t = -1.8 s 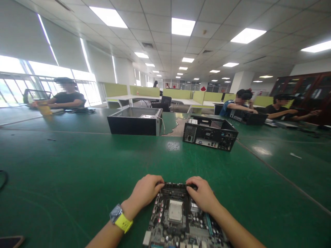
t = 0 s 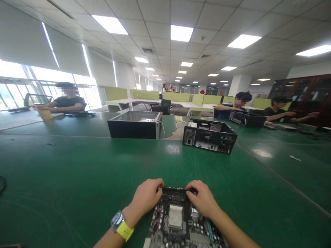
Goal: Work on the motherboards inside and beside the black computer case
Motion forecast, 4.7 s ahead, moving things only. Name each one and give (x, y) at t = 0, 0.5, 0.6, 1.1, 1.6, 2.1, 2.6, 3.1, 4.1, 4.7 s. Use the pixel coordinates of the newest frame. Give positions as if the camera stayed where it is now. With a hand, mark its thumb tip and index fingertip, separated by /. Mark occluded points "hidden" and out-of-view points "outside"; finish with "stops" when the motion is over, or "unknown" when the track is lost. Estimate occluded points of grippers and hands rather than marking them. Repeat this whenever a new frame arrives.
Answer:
loose black motherboard: (184, 223) (183, 223) (183, 223) (184, 217) (168, 198) (96, 170) (82, 172) stops
open black computer case with blue fan: (209, 136) (209, 136) (209, 136) (209, 136) (209, 136) (209, 136) (209, 136) (209, 136) (210, 136) (214, 148)
left hand: (160, 189)/(163, 190) (160, 190)/(163, 189) (161, 190)/(165, 187) outside/(214, 234) (183, 222)/(193, 211) (105, 180)/(113, 172) (109, 179)/(112, 169) (181, 209)/(172, 218) unknown
right hand: (190, 193)/(187, 193) (190, 192)/(186, 191) (190, 192)/(187, 191) (199, 173)/(198, 181) (206, 172)/(207, 184) (204, 172)/(206, 184) (201, 175)/(207, 186) (200, 172)/(201, 177) (205, 136)/(207, 132) (205, 145)/(210, 144)

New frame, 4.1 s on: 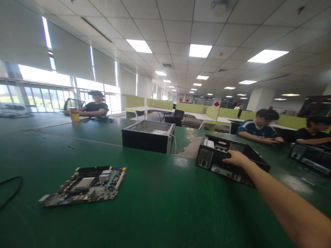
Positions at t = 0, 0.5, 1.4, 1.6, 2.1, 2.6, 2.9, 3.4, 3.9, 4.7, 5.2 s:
loose black motherboard: (89, 184) (89, 184) (89, 184) (89, 184) (89, 184) (89, 184) (89, 184) (89, 184) (89, 184) (111, 201) (128, 215)
open black computer case with blue fan: (232, 161) (241, 181) outside outside outside outside outside outside (226, 218) (226, 158) (226, 158)
right hand: (224, 159)/(226, 153) (227, 174)/(233, 174) outside outside outside outside/(236, 244) outside unknown

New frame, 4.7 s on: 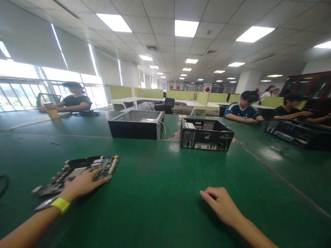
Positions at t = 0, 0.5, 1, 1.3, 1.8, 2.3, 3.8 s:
loose black motherboard: (104, 185) (120, 194) outside outside outside outside outside
right hand: (201, 193)/(208, 205) (191, 206)/(194, 218) (186, 234)/(184, 229) (188, 233)/(182, 233) (188, 230)/(183, 234) (188, 227)/(184, 231) (187, 232)/(181, 233)

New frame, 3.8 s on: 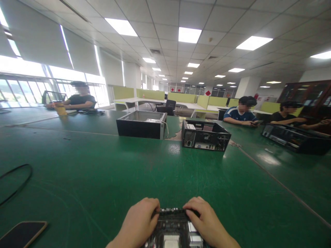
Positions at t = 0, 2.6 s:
loose black motherboard: (178, 236) (146, 205)
left hand: (154, 215)/(158, 215) (160, 230)/(167, 220)
right hand: (189, 211)/(183, 212) (202, 193)/(208, 204)

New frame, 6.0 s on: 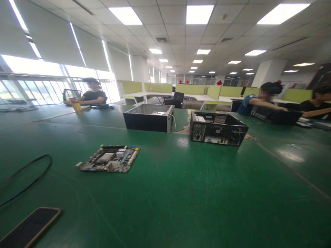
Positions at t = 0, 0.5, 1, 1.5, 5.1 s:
open black computer case with blue fan: (218, 129) (218, 129) (219, 129) (219, 129) (233, 205)

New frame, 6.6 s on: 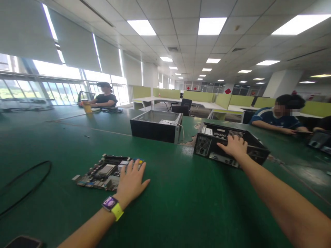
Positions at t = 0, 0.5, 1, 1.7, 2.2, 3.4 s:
loose black motherboard: (110, 172) (125, 184) outside outside outside outside
left hand: (148, 179)/(145, 163) (149, 194)/(148, 185) outside (194, 247)/outside outside outside
right hand: (219, 143)/(230, 140) (220, 193)/(222, 179) outside/(210, 241) outside outside outside

